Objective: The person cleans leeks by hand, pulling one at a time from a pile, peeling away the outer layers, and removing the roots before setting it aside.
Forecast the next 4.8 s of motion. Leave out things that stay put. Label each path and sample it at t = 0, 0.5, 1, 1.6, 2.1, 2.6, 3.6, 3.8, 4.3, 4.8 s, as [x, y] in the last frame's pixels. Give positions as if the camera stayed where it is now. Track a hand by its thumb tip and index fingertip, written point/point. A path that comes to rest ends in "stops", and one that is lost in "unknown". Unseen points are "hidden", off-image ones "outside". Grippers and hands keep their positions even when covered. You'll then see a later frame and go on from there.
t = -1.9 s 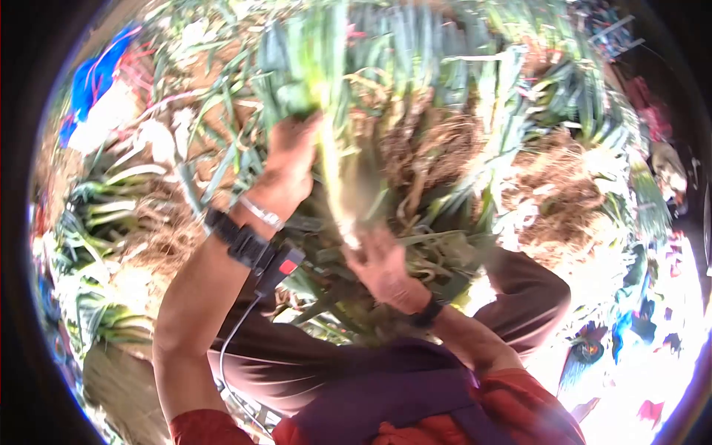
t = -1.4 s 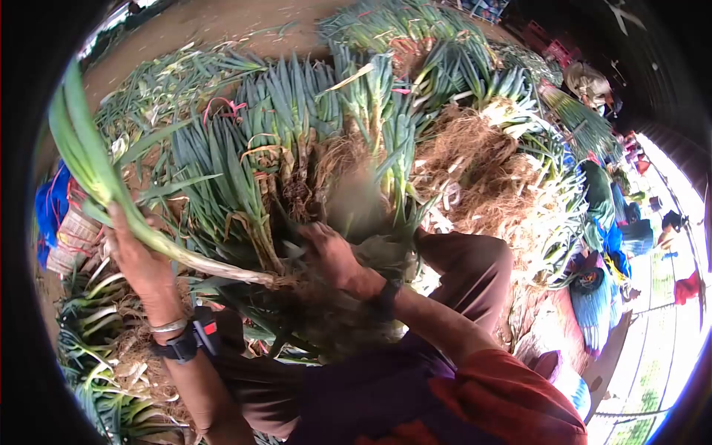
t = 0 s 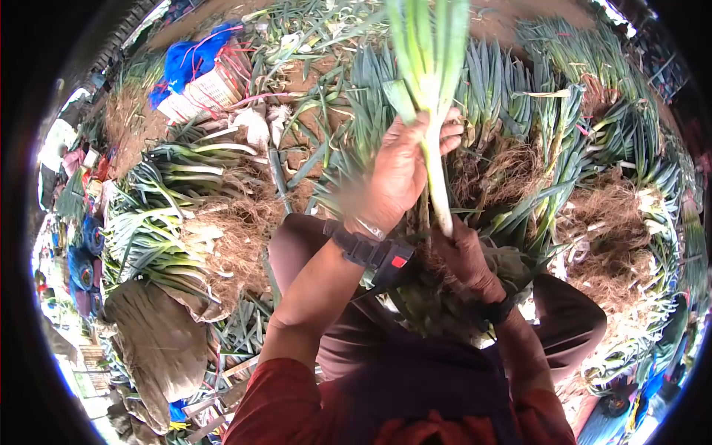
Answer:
leek with straight white stem: [431, 133] [442, 146] [466, 145] [418, 137] [366, 140] [326, 127] [159, 178] hidden hidden hidden
slender leek with curved stem: hidden hidden hidden hidden hidden hidden [433, 176] [431, 169] [420, 155] [365, 117]
left hand: [423, 112]/[440, 105] [434, 144]/[443, 133] [463, 168]/[480, 173] [405, 128]/[437, 133] [348, 115]/[367, 112] [298, 88]/[335, 82] [144, 172]/[141, 160] [113, 182]/[105, 165] [399, 139]/[396, 141] [360, 107]/[376, 105]
right hand: [434, 239]/[435, 222] [459, 228]/[466, 216] [480, 259]/[468, 281] [430, 227]/[422, 235] [472, 227]/[463, 234] [456, 244]/[454, 228] [438, 203]/[438, 203] [425, 199]/[425, 197] [411, 200]/[410, 196] [436, 252]/[432, 237]

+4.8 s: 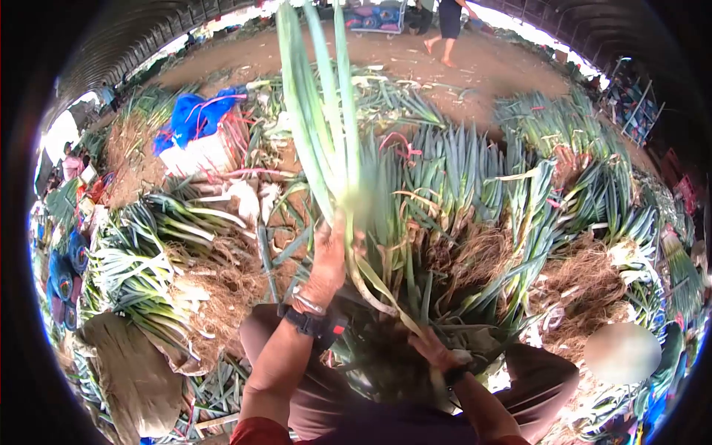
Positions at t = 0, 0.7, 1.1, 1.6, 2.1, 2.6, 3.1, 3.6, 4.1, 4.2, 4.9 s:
slender leek with curved stem: [346, 217] [419, 209] [394, 248] [403, 266] [404, 267] [414, 277] [390, 267] [383, 265] [388, 258] [386, 256] [357, 246]
left hand: [342, 214]/[355, 210] [403, 279]/[406, 276] [372, 205]/[388, 207] [405, 241]/[405, 234] [411, 248]/[411, 242] [412, 257]/[429, 257] [389, 231]/[404, 222] [378, 224]/[387, 221] [370, 217]/[385, 224] [368, 217]/[383, 223] [327, 210]/[341, 214]
right hand: [406, 333]/[402, 320] [416, 306]/[417, 285] [402, 327]/[398, 311] [401, 281]/[395, 268] [408, 286]/[405, 274] [390, 312]/[390, 315] [399, 319]/[401, 305] [389, 326]/[391, 321] [407, 301]/[414, 285] [398, 307]/[404, 288] [427, 349]/[427, 345]

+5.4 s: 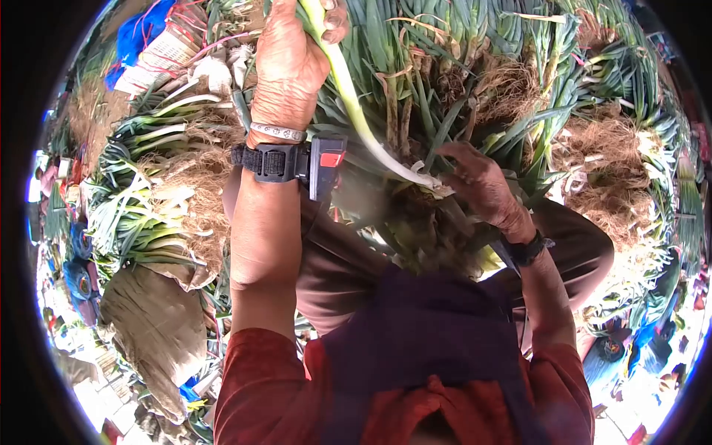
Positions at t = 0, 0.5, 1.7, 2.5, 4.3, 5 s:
slender leek with curved stem: [332, 53] [286, 53] [320, 62] [256, 73] [676, 242] hidden
left hand: outside outside outside [233, 32]/[238, 42] [549, 147]/[542, 139] [412, 115]/[407, 119]
right hand: [444, 187]/[441, 163] [418, 155]/[417, 142] [439, 194]/[439, 180] [482, 146]/[480, 124] [644, 260]/[655, 244] [481, 132]/[476, 132]

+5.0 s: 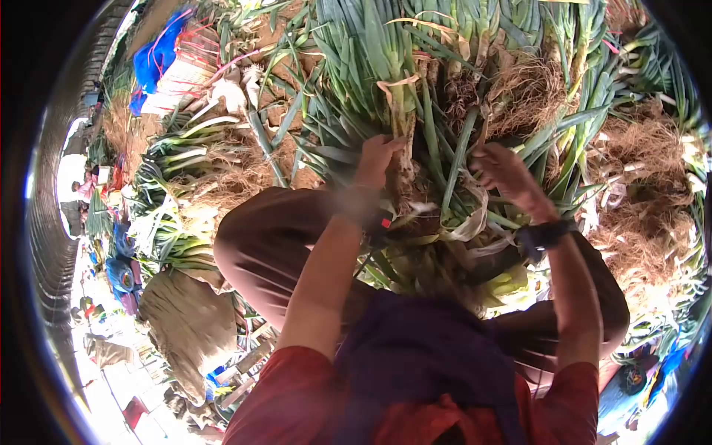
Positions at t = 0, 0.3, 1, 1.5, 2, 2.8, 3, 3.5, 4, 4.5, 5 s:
thick leek with broad leaves: [398, 106] [410, 103] [453, 92] [471, 45] [496, 66] [497, 16] [522, 51] [369, 115] [449, 156] [366, 261] [359, 129]
left hand: [403, 139]/[401, 142] [416, 157]/[414, 154] [408, 101]/[419, 93] [446, 245]/[444, 242] [464, 299]/[451, 237] unknown
right hand: [477, 158]/[475, 155] [422, 139]/[418, 141] [431, 247]/[437, 240] [444, 305]/[448, 295] [445, 283]/[450, 281] [436, 295]/[438, 289] [451, 298]/[454, 291] [445, 303]/[449, 286] [478, 193]/[470, 182] [488, 237]/[492, 222] [457, 294]/[456, 263]

